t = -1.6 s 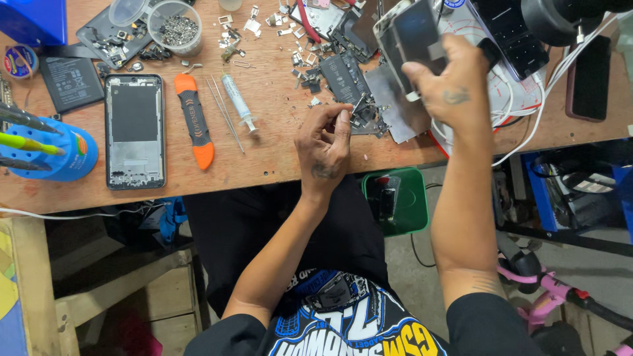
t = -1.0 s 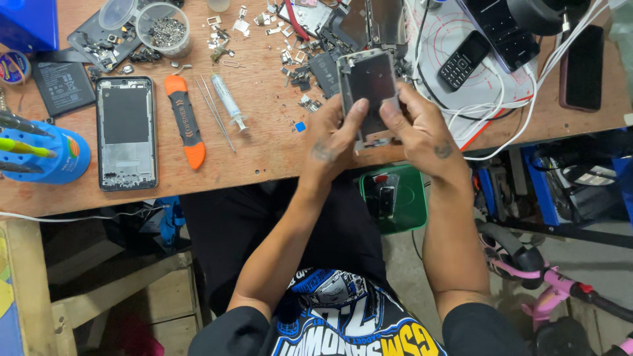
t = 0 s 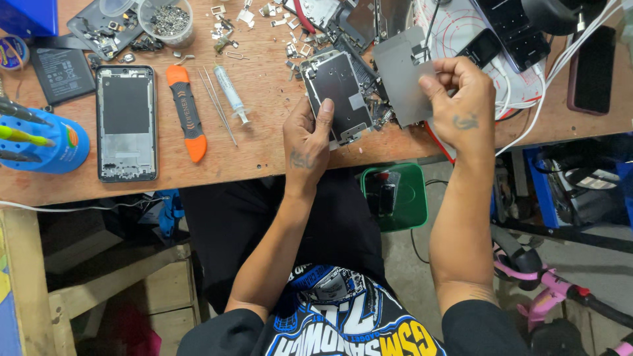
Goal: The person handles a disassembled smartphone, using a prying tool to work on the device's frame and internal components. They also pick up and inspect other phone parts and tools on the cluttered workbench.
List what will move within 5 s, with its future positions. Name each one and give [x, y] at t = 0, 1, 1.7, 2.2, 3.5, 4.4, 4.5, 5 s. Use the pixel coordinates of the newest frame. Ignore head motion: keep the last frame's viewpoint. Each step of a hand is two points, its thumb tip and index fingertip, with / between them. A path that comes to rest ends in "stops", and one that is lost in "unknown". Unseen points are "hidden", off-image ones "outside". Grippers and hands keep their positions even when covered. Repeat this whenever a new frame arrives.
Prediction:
white-framed phone screen assembly: [337, 96] [354, 85] [446, 166] [479, 202] hidden hidden hidden hidden
thin silver metal backplate: [407, 76] [395, 85] [477, 177] [486, 210] hidden hidden hidden hidden
black phone screen assembly with grey back: [394, 16] [394, 16] [394, 16] [394, 16] [394, 16] [394, 16] [394, 16] outside
left hand: [328, 100]/[338, 91] [358, 103]/[366, 99] [449, 178]/[437, 182] [471, 201]/[455, 216] [433, 200]/[440, 193] [341, 115]/[340, 109] stops
right hand: [423, 81]/[435, 68] [415, 94]/[421, 80] [450, 193]/[468, 170] [479, 220]/[479, 199] [421, 203]/[424, 196] [362, 43]/[386, 19] [360, 44]/[383, 21] [361, 40]/outside

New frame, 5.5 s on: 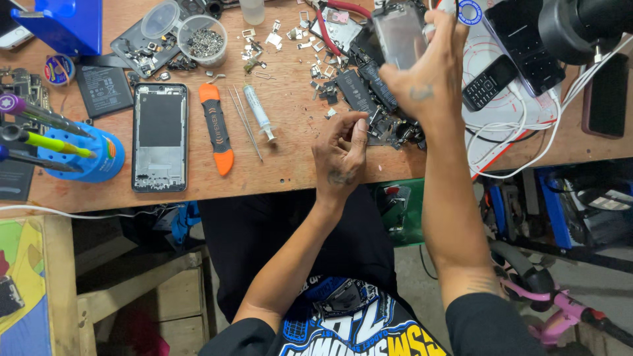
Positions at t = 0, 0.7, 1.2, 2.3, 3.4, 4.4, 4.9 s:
black phone screen assembly with grey back: [402, 38] [344, 109] [341, 109] [347, 111] [330, 103] [322, 98] [303, 100]
phone screen assembly with shiny metal back and flex cable: [368, 42] [368, 42] [374, 43] [399, 48] [345, 140] [330, 131] [299, 118]
left hand: [362, 122]/[365, 116] [337, 114]/[341, 110] [336, 114]/[342, 110] [342, 114]/[349, 109] [350, 119]/[354, 108] [339, 113]/[347, 104] [337, 114]/[330, 106]
right hand: [391, 67]/[429, 18] [392, 72]/[403, 49] [372, 33]/[382, 26] [423, 6]/outside [413, 111]/[411, 103] [383, 134]/[386, 108] [386, 148]/[396, 138]

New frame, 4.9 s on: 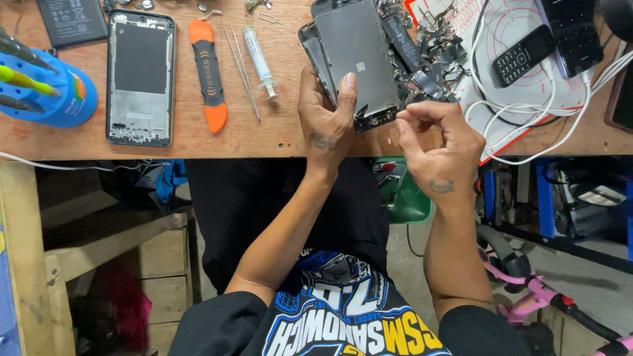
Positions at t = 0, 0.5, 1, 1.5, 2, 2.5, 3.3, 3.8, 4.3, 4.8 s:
black phone screen assembly with grey back: [315, 57] [311, 57] [312, 56] [312, 57] [326, 54] [337, 51] [339, 49] [339, 48] [340, 45] [340, 42]
phone screen assembly with shiny metal back and flex cable: [356, 59] [352, 61] [354, 60] [354, 62] [368, 63] [372, 56] [375, 49] [376, 46] stops
left hand: [352, 77]/[343, 67] [353, 78]/[340, 70] [354, 80]/[341, 69] [352, 80]/[340, 70] [352, 77]/[357, 70] [381, 114]/[355, 53] [378, 110]/[355, 52] [378, 109]/[356, 51] [384, 106]/[356, 47] [381, 103]/[361, 46]
right hand: [403, 119]/[415, 108] [396, 114]/[407, 104] [394, 114]/[403, 106] [396, 115]/[404, 100] [405, 113]/[414, 99] [400, 103]/[403, 98] [391, 105]/[406, 96] [394, 101]/[407, 92] stops

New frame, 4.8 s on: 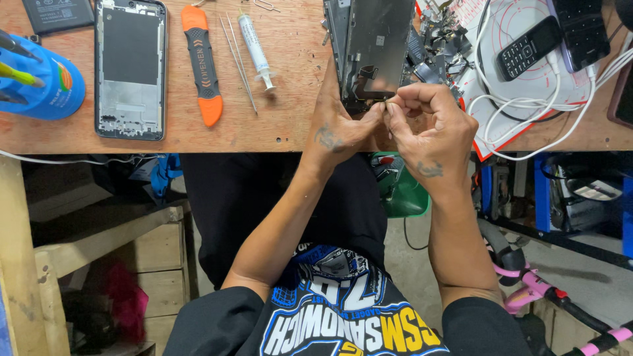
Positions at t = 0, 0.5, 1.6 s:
left hand: [381, 104]/[360, 42] [378, 104]/[359, 44] [369, 93]/[358, 52]

